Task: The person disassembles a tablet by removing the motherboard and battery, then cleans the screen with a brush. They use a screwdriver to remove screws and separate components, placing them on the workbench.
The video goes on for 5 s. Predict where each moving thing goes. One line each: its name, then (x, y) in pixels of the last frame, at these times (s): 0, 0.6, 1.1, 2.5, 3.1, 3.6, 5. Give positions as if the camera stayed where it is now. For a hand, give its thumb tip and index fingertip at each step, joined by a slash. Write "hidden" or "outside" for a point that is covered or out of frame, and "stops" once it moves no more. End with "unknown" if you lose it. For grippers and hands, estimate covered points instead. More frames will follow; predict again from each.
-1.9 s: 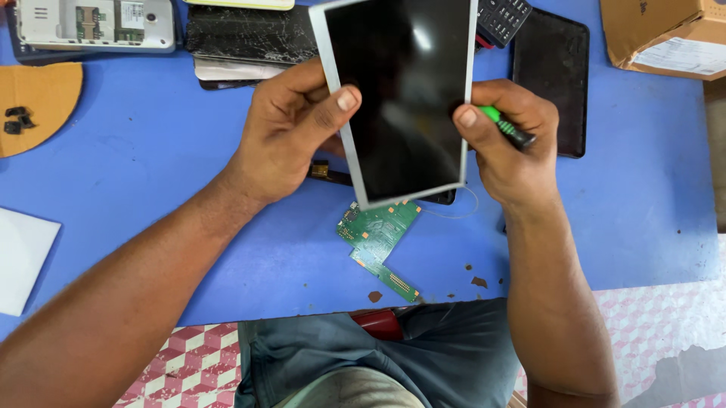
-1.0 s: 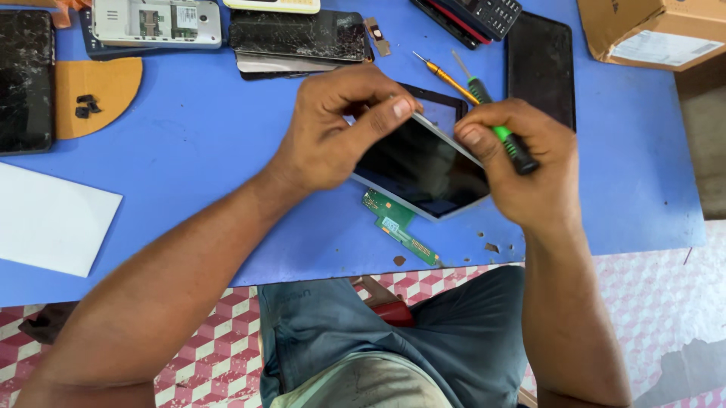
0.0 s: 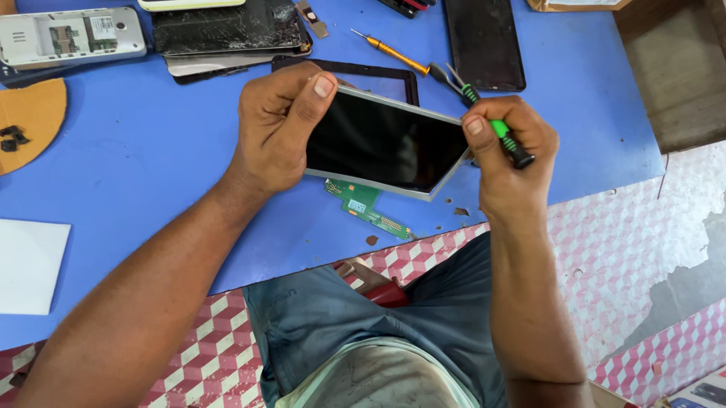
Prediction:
tablet LCD panel with silver rim: (383, 142) (374, 116) (366, 107) (384, 120) (376, 132) (380, 83) (347, 98)
green and black screwdriver: (492, 122) (484, 175) (462, 157) (498, 112) (483, 87) (481, 135) (436, 146)
left hand: (323, 82)/(328, 116) (288, 53)/(296, 105) (272, 46)/(274, 107) (342, 93)/(353, 62) (337, 86)/(324, 30) (333, 74)/(336, 47) unknown
right hand: (470, 117)/(469, 125) (461, 155)/(450, 144) (448, 145)/(433, 138) (444, 124)/(462, 125) (458, 91)/(465, 91) (455, 109)/(444, 105) (403, 138)/(402, 123)

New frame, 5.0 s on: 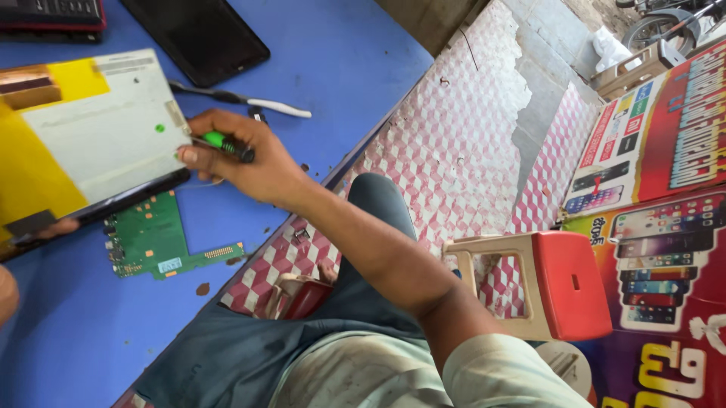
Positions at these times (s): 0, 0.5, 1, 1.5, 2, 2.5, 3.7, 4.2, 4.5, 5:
tablet LCD panel with silver rim: (74, 142) outside outside (123, 12) outside outside outside outside outside outside
green and black screwdriver: (216, 141) (255, 36) hidden hidden hidden hidden (207, 45) stops
black-framed touchscreen glass: (108, 206) (108, 206) (108, 206) (73, 135) outside outside outside stops
grey and white toothbrush: (247, 101) (247, 101) hidden hidden hidden hidden (264, 77) (267, 76) (235, 125) (21, 123)
right hand: (180, 148)/(175, 131) (244, 76)/(239, 43) (107, 168)/outside outside/(50, 4) (122, 128)/outside outside/(9, 26) (283, 72)/(277, 60) (292, 79)/(288, 59) (236, 81)/(248, 91) (56, 100)/(48, 67)

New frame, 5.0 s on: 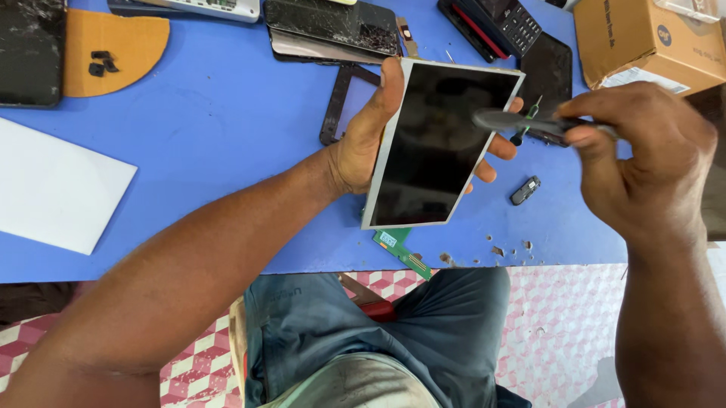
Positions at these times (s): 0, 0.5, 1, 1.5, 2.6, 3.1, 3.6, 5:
tablet LCD panel with silver rim: (440, 145) (449, 147) (457, 144) (453, 144) (430, 130) (420, 126) stops
grey and white toothbrush: (547, 125) (508, 101) (514, 88) (512, 99) (462, 123) (430, 200) (459, 187) (488, 172)
left hand: (377, 67)/(494, 100) (386, 84)/(497, 105) (396, 83)/(506, 98) (377, 65)/(503, 97) (389, 51)/(470, 94) (373, 54)/(461, 84) (364, 55)/(453, 85) (369, 63)/(464, 88)
right hand: (559, 125)/(580, 112) (526, 106)/(528, 95) (548, 105)/(544, 99) (532, 119)/(522, 124) (481, 160)/(484, 171) (454, 171)/(443, 178) (473, 185)/(474, 186) (501, 158)/(513, 160)

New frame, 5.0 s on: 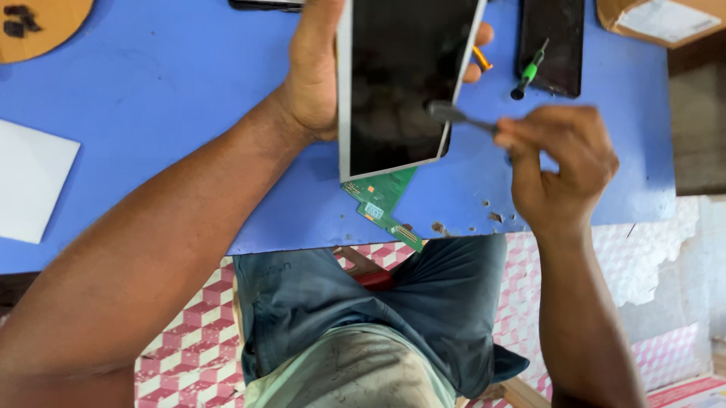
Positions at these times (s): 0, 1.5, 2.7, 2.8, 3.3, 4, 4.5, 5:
tablet LCD panel with silver rim: (403, 70) (405, 81) (387, 75) (384, 76) (400, 76) (417, 83) (423, 83) (432, 55)
grey and white toothbrush: (485, 126) (468, 38) (402, 167) (462, 147) (493, 90) (507, 78) (519, 67) (483, 71)
left hand: outside/(457, 18) outside/(455, 24) outside/(435, 26) outside/(430, 25) outside/(448, 30) outside/(473, 31) outside/(471, 15) outside
right hand: (501, 109)/(516, 110) (448, 97)/(450, 118) (441, 159)/(444, 161) (457, 147)/(462, 145) (512, 109)/(513, 112) (477, 118)/(470, 133) (515, 98)/(519, 99) (492, 117)/(500, 109)

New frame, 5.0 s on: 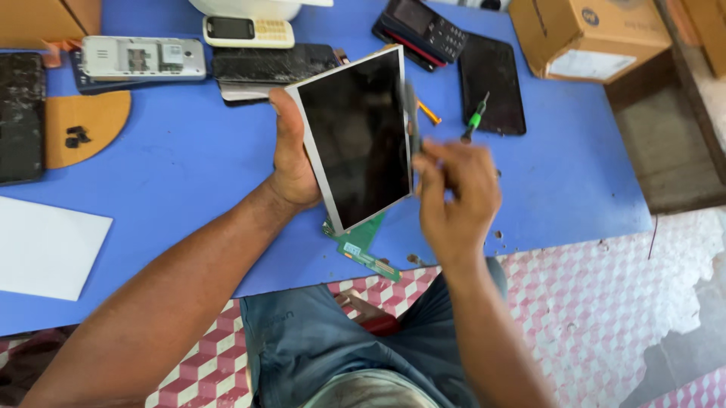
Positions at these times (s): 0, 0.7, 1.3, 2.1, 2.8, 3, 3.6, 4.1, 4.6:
tablet LCD panel with silver rim: (357, 136) (354, 141) (349, 147) (390, 174) (399, 177) (396, 176) (384, 155) (355, 160) (308, 121)
grey and white toothbrush: (414, 136) (396, 195) (354, 180) (427, 222) (477, 150) (450, 194) (423, 189) (383, 201) (343, 232)
left hand: (270, 96)/(390, 83) (270, 101)/(384, 92) (281, 174)/(395, 92) (385, 275)/(417, 125) (398, 267)/(422, 125) (398, 267)/(420, 126) (372, 266)/(406, 109) (316, 193)/(397, 98) (214, 104)/(335, 67)
right hand: (431, 169)/(434, 162) (407, 193)/(409, 186) (377, 182)/(389, 170) (447, 226)/(463, 214) (471, 201)/(483, 187) (468, 200)/(481, 188) (428, 223)/(441, 209) (385, 216)/(398, 205) (349, 235)/(355, 220)

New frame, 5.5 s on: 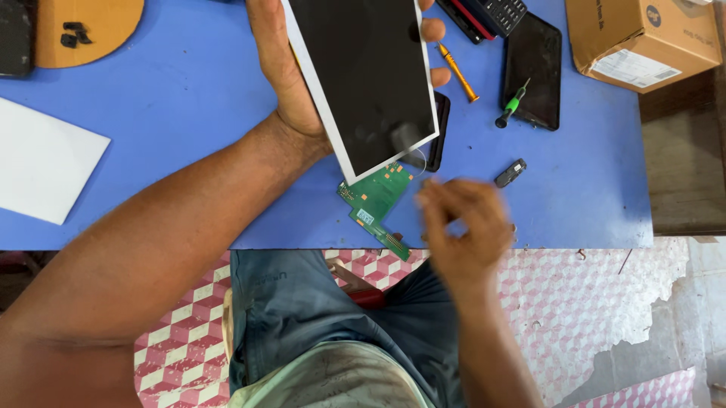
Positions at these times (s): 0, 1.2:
tablet LCD panel with silver rim: (365, 74) (422, 128)
grey and white toothbrush: (420, 172) (443, 132)
left hand: outside/(390, 9) (373, 85)/(483, 74)
right hand: (419, 196)/(428, 183) (447, 157)/(465, 147)

